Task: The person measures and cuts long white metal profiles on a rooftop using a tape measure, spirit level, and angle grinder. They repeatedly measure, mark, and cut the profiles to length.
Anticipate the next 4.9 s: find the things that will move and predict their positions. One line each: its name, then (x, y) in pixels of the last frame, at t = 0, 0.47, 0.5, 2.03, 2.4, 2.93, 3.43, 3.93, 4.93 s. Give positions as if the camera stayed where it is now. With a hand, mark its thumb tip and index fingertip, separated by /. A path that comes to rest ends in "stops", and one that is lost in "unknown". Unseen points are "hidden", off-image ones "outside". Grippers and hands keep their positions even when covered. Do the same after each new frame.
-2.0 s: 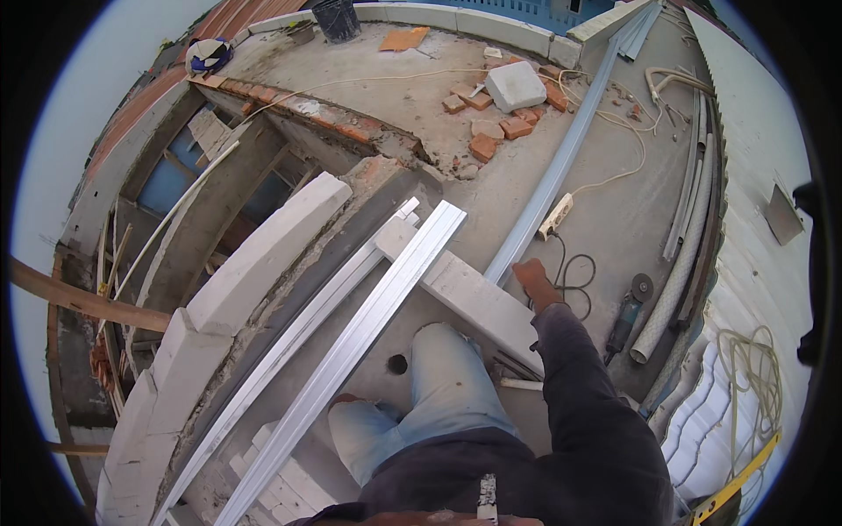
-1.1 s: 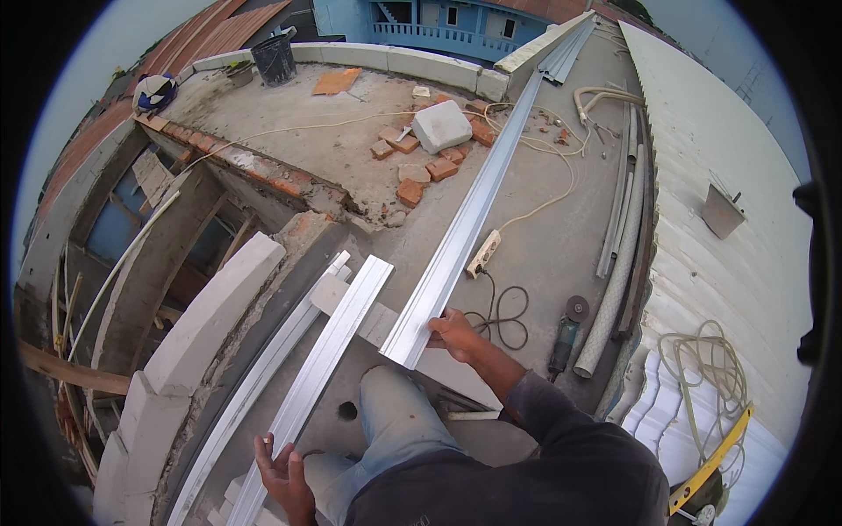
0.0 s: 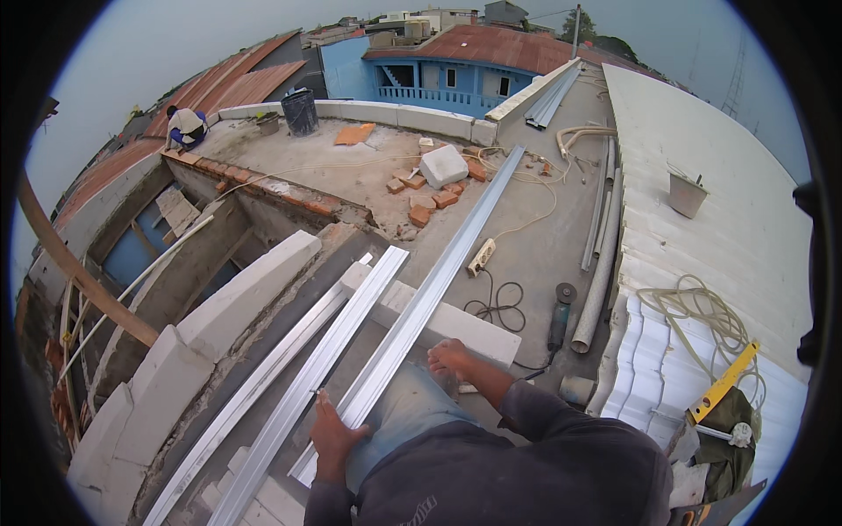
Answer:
metal channel profile with blue sticker: (437, 283) (454, 291) (453, 290) hidden (86, 99) outside outside (283, 500) (282, 521)
cigarette: (316, 392) hidden hidden (238, 401) hidden outside outside outside hidden
left hand: (364, 430)/(319, 393) (327, 518)/(275, 488) (325, 520)/(274, 491) (301, 402)/(225, 400) unknown
right hand: (426, 351)/(428, 355) (413, 329)/(411, 335) (416, 328)/(415, 334) unknown

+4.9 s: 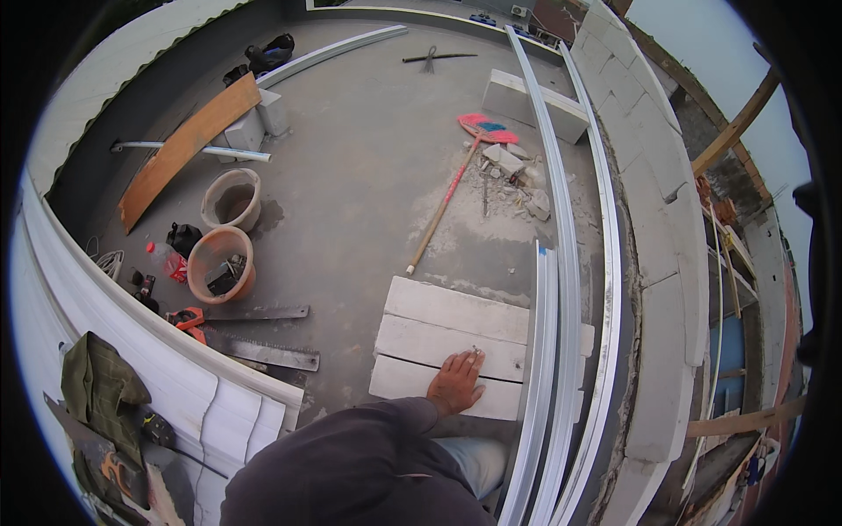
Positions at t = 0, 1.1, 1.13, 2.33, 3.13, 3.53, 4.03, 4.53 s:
metal channel profile with blue sticker: (529, 454) (528, 481) (527, 483) (521, 487) (524, 464) (526, 486) (528, 488) (532, 463)
right hand: (492, 504)/(525, 509) (493, 486)/(525, 494) (492, 486)/(525, 494) (489, 495)/(526, 500) (490, 479)/(525, 485) (486, 475)/(517, 483) (493, 475)/(522, 485) (503, 474)/(540, 478)

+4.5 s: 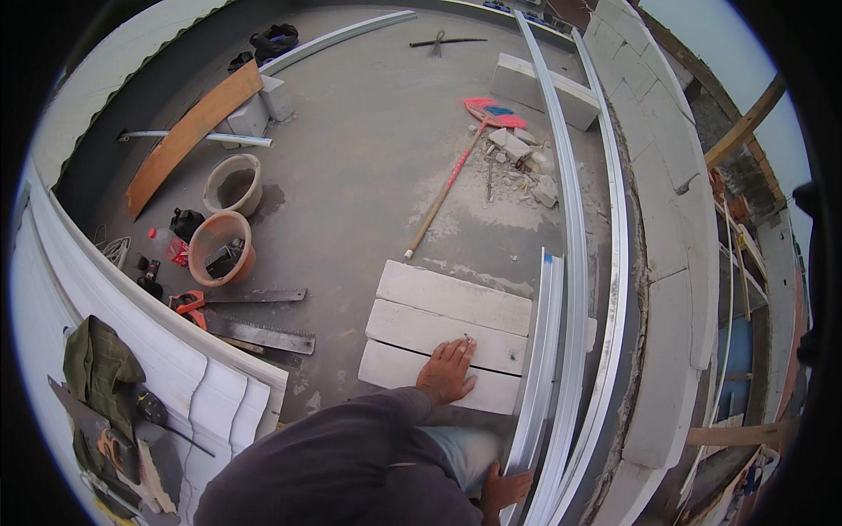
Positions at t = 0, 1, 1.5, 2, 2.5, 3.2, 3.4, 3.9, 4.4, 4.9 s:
yellow and black tape measure: (151, 406) (151, 406) (151, 406) (151, 406) (151, 406) (165, 413) (151, 406) (157, 448) outside hidden
cigarette: (467, 341) (467, 344) (469, 350) (436, 370) hidden hidden hidden hidden hidden hidden
left hand: (474, 378)/(472, 342) (474, 381)/(472, 347) (475, 386)/(473, 351) (443, 404)/(429, 373) unknown
right hand: (495, 468)/(533, 474) (498, 475)/(532, 477) (494, 473)/(534, 484) (496, 481)/(538, 477) outside outside outside outside outside outside

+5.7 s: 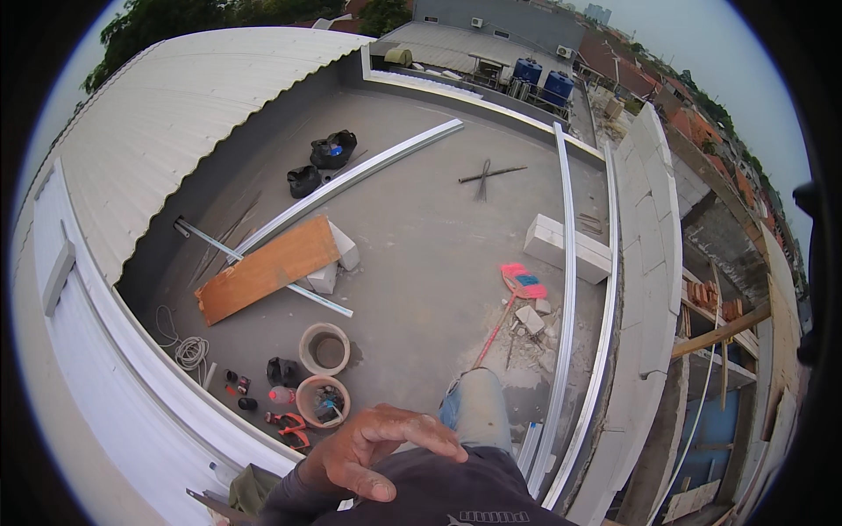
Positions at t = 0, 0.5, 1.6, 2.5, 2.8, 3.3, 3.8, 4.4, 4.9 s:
long silver metal channel profile: (339, 184) (339, 184) (339, 184) (339, 184) (329, 199) (312, 187) (321, 141) (329, 171) (363, 250)
yellow and black tape measure: hidden (536, 337) (372, 112) hidden hidden hidden hidden (472, 43) hidden
cigarette: hidden hidden (355, 104) hidden hidden hidden hidden (450, 42) hidden
left hand: (379, 499)/(447, 444) (406, 79)/(528, 73) (382, 102)/(357, 105) (433, 149)/(409, 155) (433, 137)/(435, 155) (437, 145)/(443, 163) (416, 150)/(422, 173) (476, 42)/(445, 46) (473, 15)/(441, 5)
right hand: (510, 496)/(515, 502) (524, 337)/(537, 338) (388, 108)/(389, 126) (375, 175)/(369, 173) (372, 187)/(359, 180) (381, 151)/(370, 152) (377, 109)/(362, 112) (373, 124)/(353, 128) (356, 162)/(339, 173)

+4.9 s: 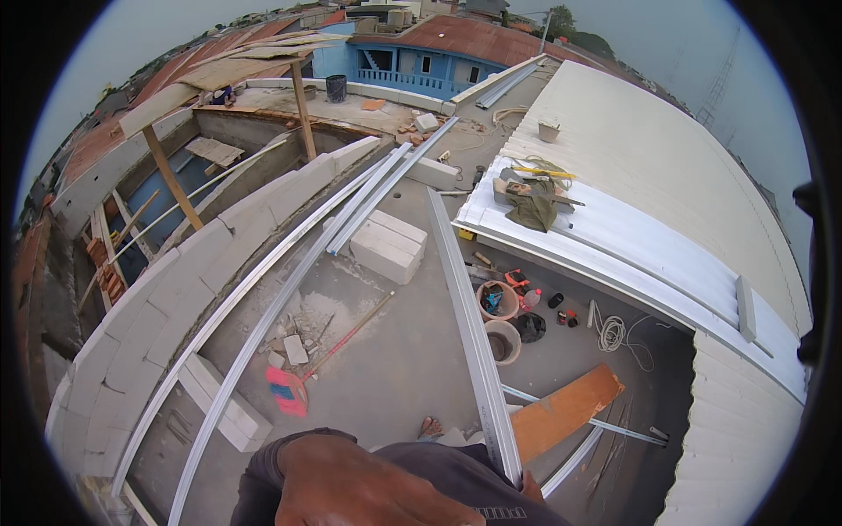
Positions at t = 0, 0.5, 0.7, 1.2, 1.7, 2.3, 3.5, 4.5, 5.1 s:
long silver metal channel profile: (484, 375) (429, 328) (410, 307) (388, 280) (403, 278) (496, 227) (433, 186) (430, 152) (420, 174)
yellow and black tape measure: hidden hidden hidden (290, 234) (366, 476) hidden hidden hidden hidden
left hand: outside (370, 392)/(464, 265) (314, 299)/(392, 204) (298, 276)/(301, 186) (353, 462)/(354, 471) (329, 294)/(306, 266) (362, 267)/(337, 266) (402, 174)/(381, 167) (395, 201)/(375, 197)
right hand: (502, 490)/(520, 476) (517, 410)/(525, 395) (515, 373)/(518, 359) (494, 314)/(495, 292) (485, 293)/(476, 269) (449, 251)/(428, 235) (407, 210)/(397, 208) (425, 152)/(419, 149) (408, 177)/(404, 176)

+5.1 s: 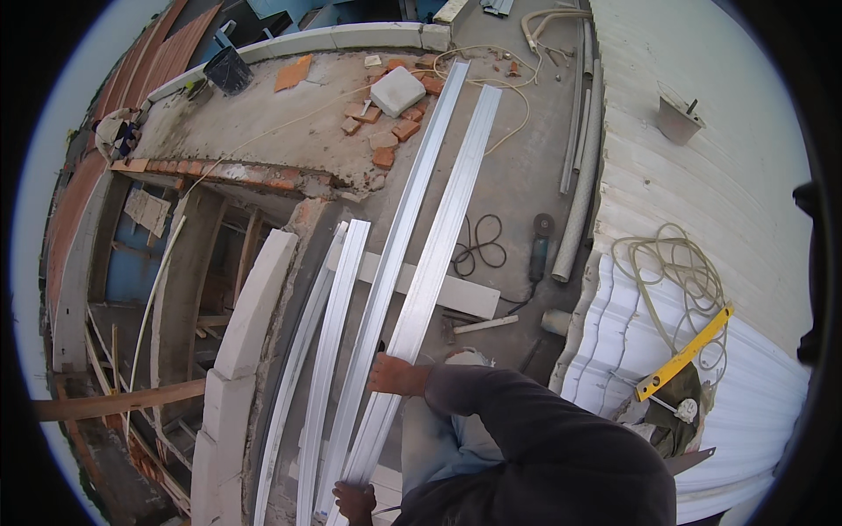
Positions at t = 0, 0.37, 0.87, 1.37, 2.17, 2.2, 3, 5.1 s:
long silver metal channel profile: (409, 329) (397, 308) (401, 309) (421, 331) (375, 420) (374, 422) (368, 409) (336, 99)
yellow and black tape measure: hidden hidden hidden hidden (374, 466) (374, 465) (372, 460) (351, 397)
left hand: (375, 490)/(338, 486) (372, 463)/(354, 460) (370, 449)/(352, 445) (384, 463)/(359, 462) (371, 446)/(357, 446) (370, 445)/(356, 445) (361, 442)/(346, 445) (314, 428)/(316, 372)
right hand: (384, 385)/(375, 384) (376, 372)/(370, 373) (386, 379)/(376, 370) (377, 368)/(353, 349) (391, 377)/(366, 358) (401, 381)/(373, 362) (396, 364)/(370, 357) unknown

